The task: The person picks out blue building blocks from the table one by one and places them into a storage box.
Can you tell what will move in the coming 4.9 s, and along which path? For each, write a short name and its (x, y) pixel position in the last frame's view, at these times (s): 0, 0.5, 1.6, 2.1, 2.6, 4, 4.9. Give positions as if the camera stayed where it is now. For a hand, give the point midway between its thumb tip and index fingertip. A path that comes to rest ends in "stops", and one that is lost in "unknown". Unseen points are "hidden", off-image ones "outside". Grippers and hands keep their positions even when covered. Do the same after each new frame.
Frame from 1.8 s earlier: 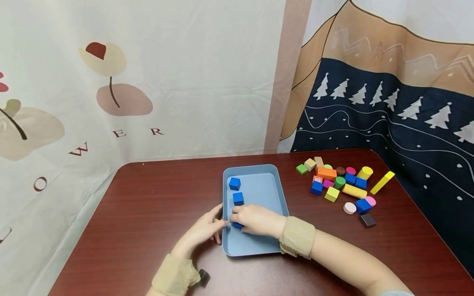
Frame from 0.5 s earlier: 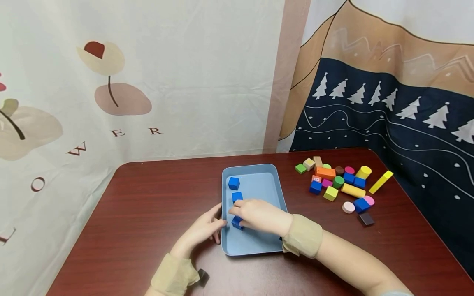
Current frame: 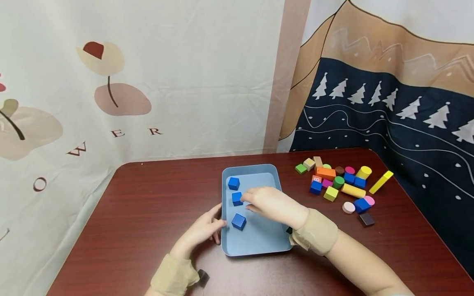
right hand: (237, 208) (257, 193) (301, 176) (305, 181) (304, 185) (306, 187) (299, 181)

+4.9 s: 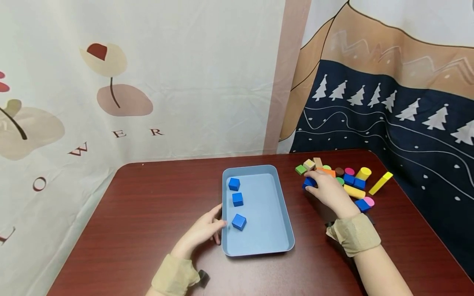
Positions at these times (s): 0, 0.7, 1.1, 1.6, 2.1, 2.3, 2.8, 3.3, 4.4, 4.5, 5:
blue cube block: (309, 184) (288, 184) (276, 190) (265, 198) (254, 201) (253, 201) (252, 205) stops
right hand: (299, 182) (279, 184) (266, 189) (254, 199) (244, 202) (243, 202) (240, 206) (240, 208) (239, 206) (239, 204) (244, 196)

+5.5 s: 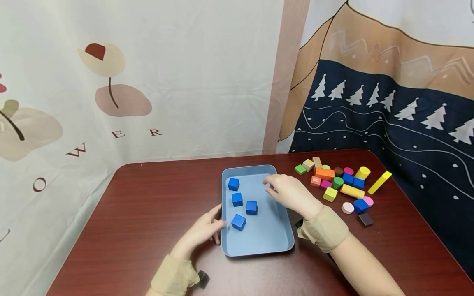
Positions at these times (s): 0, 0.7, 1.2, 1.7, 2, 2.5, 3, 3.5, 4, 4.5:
right hand: (257, 189) (288, 179) (310, 174) (328, 172) (333, 173) (336, 175) stops

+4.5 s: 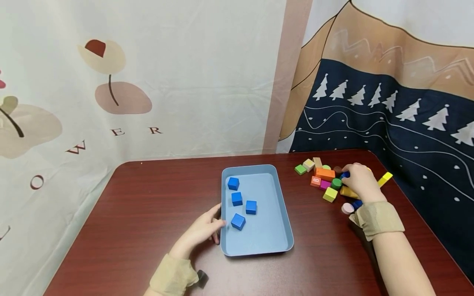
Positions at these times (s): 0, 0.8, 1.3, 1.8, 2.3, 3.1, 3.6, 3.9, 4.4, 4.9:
blue cube block: (346, 176) (339, 170) (326, 164) (304, 164) (280, 165) (257, 171) (251, 175) (250, 178) (251, 182) hidden
right hand: (338, 175) (330, 167) (317, 162) (295, 161) (271, 163) (247, 171) (241, 174) (239, 177) (241, 182) unknown

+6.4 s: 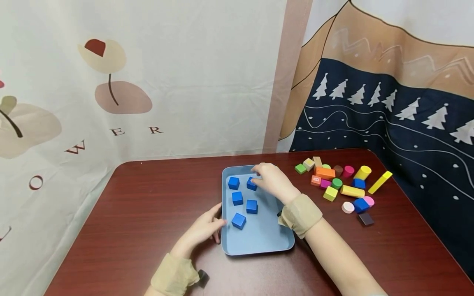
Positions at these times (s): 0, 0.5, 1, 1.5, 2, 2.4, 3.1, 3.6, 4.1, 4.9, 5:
blue cube block: (359, 184) (359, 184) (359, 184) (359, 184) (359, 184) (359, 184) (358, 183) (357, 184) (357, 183) (356, 177) (354, 175)
right hand: (245, 177) (258, 175) (284, 174) (314, 173) (335, 174) (343, 177) (347, 181) (347, 182) (347, 182) (346, 175) (344, 173)

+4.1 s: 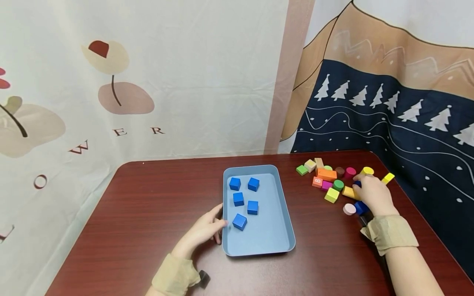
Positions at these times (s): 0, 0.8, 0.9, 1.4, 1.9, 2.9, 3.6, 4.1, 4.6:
blue cube block: (359, 185) (358, 178) (356, 177) (344, 173) (331, 172) (287, 174) (270, 180) (265, 182) (264, 185)
right hand: (349, 183) (347, 176) (345, 175) (335, 169) (322, 168) (277, 173) (258, 180) (253, 182) (250, 186)

